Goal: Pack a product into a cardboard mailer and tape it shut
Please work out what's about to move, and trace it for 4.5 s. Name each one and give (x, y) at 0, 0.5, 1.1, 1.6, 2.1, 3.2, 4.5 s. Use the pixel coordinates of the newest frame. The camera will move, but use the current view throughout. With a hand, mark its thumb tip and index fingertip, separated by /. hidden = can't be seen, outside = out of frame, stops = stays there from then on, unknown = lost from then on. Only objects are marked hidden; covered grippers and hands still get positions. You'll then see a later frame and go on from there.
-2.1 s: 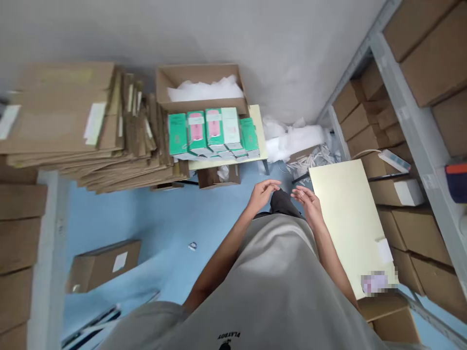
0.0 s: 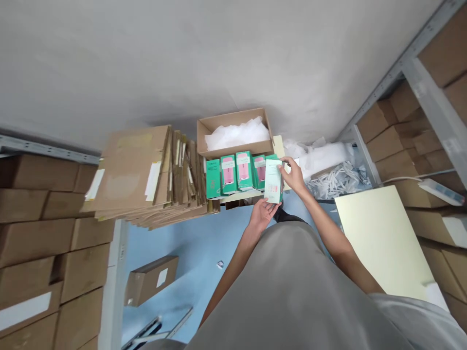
green and pink product box: (273, 181) (338, 215) (385, 228) (407, 219) (411, 204) (399, 203) (426, 238)
left hand: (269, 199)/(270, 196) (316, 221)/(319, 222) (383, 212)/(373, 215) (409, 211)/(406, 206) (397, 211)/(392, 200) (389, 213)/(385, 198) (409, 242)/(397, 229)
right hand: (279, 165)/(278, 161) (362, 215)/(363, 207) (386, 241)/(404, 232) (404, 226)/(397, 226) (424, 213)/(426, 217) (420, 199)/(427, 204) (464, 243)/(459, 233)

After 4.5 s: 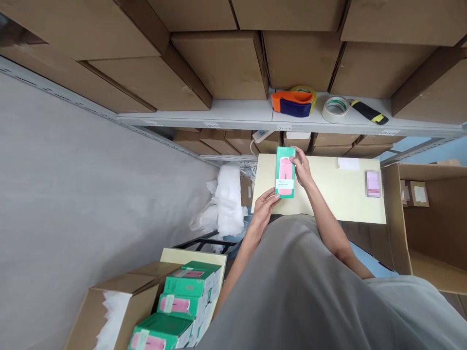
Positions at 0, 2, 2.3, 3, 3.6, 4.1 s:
green and pink product box: (285, 173) (273, 200) (277, 187) (278, 189) (286, 178) (279, 176)
right hand: (289, 155)/(288, 146) (274, 223)/(269, 229) (280, 200)/(277, 193) (283, 184)/(279, 197) (295, 166)/(296, 162) (289, 165)/(291, 152)

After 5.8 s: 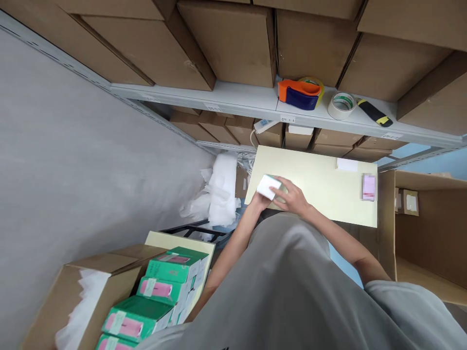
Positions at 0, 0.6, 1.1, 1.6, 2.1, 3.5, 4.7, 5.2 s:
green and pink product box: (269, 188) (266, 171) (267, 165) stops
brown cardboard mailer with white labels: hidden hidden hidden outside outside outside (324, 187) (325, 188)
left hand: (266, 184)/(271, 185) (253, 180)/(257, 183) (241, 207)/(243, 201) outside outside outside (295, 186)/(299, 176) (288, 170)/(290, 165)
right hand: (273, 198)/(268, 189) (269, 159)/(268, 156) (245, 195)/(249, 190) outside outside outside/(152, 344) (337, 198)/(337, 192) (345, 198)/(344, 206)

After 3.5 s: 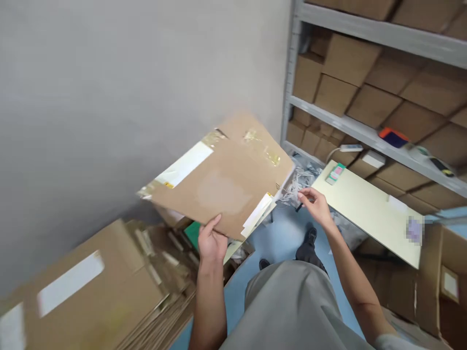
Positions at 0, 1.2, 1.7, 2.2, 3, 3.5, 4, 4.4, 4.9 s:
brown cardboard mailer with white labels: (219, 177) (390, 190) (400, 181) (398, 177) (393, 181) (390, 182) (373, 192) stops
left hand: (220, 214)/(214, 211) (360, 187)/(362, 184) (365, 171)/(364, 170) (363, 174)/(362, 174) (373, 183)/(369, 181) (368, 181)/(364, 180) unknown
right hand: (297, 193)/(298, 194) (392, 208)/(390, 207) (407, 200)/(401, 211) (403, 199)/(405, 203) (390, 199)/(389, 195) (391, 194)/(393, 194) (384, 200)/(376, 203) (378, 202)/(375, 202) (380, 202)/(377, 203)

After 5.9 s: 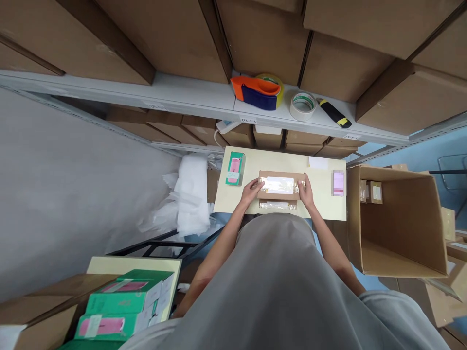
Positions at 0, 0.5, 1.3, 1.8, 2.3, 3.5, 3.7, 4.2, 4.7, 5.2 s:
orange and blue tape dispenser: (258, 92) (258, 92) (258, 116) (288, 179) (290, 186) (300, 200) (295, 199) (293, 199) (294, 197) (276, 193)
left hand: (265, 182)/(261, 179) (257, 150)/(258, 147) (259, 151)/(257, 145) (277, 196)/(278, 192) (270, 198)/(269, 186) (266, 227)/(275, 218) (263, 216)/(269, 212) (270, 204)/(270, 203) (247, 211)/(252, 210) (256, 184)/(251, 189)
right hand: (299, 180)/(303, 173) (291, 148)/(300, 132) (258, 129)/(263, 119) (279, 191)/(279, 183) (288, 202)/(288, 197) (295, 212)/(291, 203) (292, 213)/(289, 200) (293, 217)/(292, 206) (295, 211)/(289, 202) (274, 199)/(282, 194)

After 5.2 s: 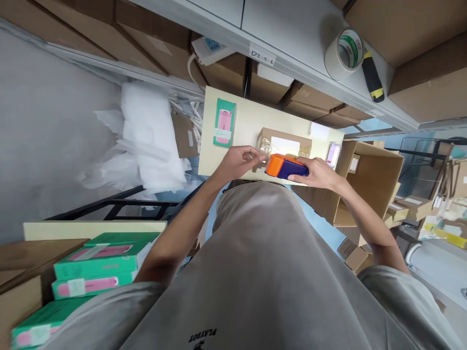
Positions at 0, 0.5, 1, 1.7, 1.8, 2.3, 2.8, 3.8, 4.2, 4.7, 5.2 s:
brown cardboard mailer with white labels: (285, 149) (285, 149) (285, 149) (285, 149) (285, 149) (285, 149) (285, 149) (285, 149) (285, 149) (278, 156) (283, 156)
orange and blue tape dispenser: (287, 168) (297, 151) (292, 154) (291, 156) (291, 155) (303, 159) (338, 160) (315, 166) (315, 166) (320, 169) (320, 169)
left hand: (270, 158)/(260, 160) (255, 142)/(249, 144) (253, 146)/(249, 148) (260, 150)/(254, 145) (259, 148)/(253, 146) (264, 148)/(258, 149) (261, 147)/(256, 149) (259, 147)/(254, 147) (257, 147)/(252, 148) (265, 152)/(258, 151) (263, 149)/(259, 149)
right hand: (287, 176)/(292, 169) (294, 157)/(304, 159) (288, 161)/(297, 162) (286, 162)/(297, 161) (286, 162)/(297, 161) (296, 166)/(304, 164) (329, 167)/(334, 167) (308, 171)/(308, 167) (310, 172)/(311, 167) (290, 155)/(299, 153) (304, 158)/(304, 152)

